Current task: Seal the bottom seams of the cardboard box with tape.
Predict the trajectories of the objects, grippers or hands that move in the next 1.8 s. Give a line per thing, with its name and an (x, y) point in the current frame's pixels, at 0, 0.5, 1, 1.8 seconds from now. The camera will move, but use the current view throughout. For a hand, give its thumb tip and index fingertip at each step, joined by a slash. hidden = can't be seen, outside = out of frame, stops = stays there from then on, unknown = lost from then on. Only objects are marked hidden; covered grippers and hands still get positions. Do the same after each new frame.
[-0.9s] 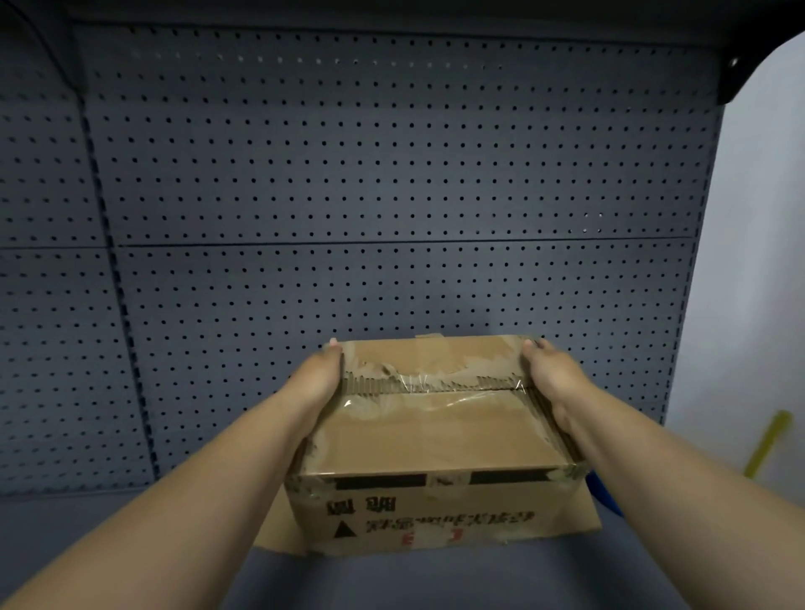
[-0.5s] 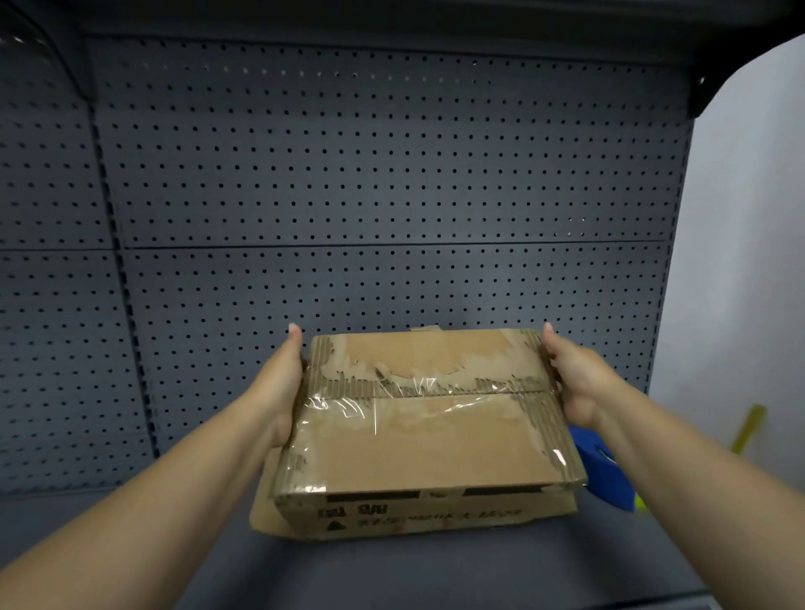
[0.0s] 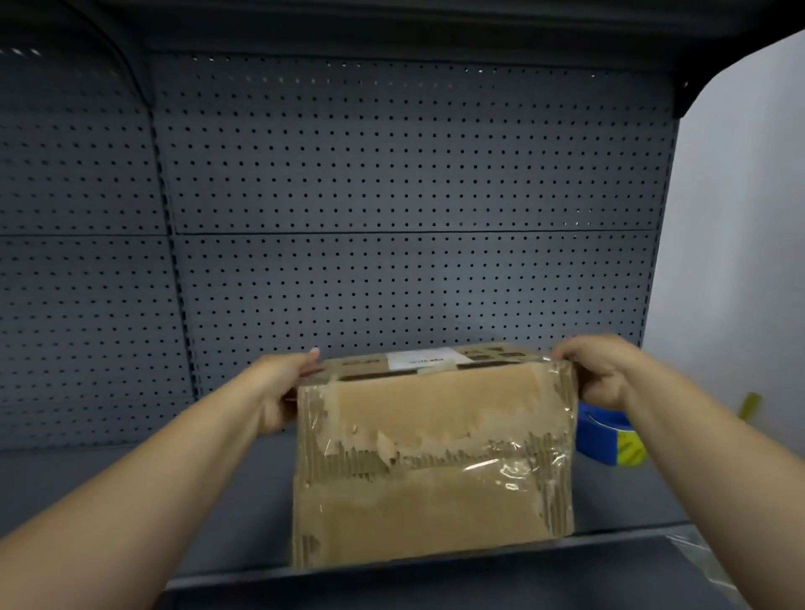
brown cardboard box: (434, 453) (436, 369) (425, 391) (415, 400)
left hand: (326, 354)/(332, 372) (305, 380)/(291, 361) (287, 392)/(321, 402) (290, 350)/(342, 357)
right hand: (548, 367)/(544, 363) (580, 416)/(550, 347) (564, 369)/(510, 391) (532, 324)/(513, 337)

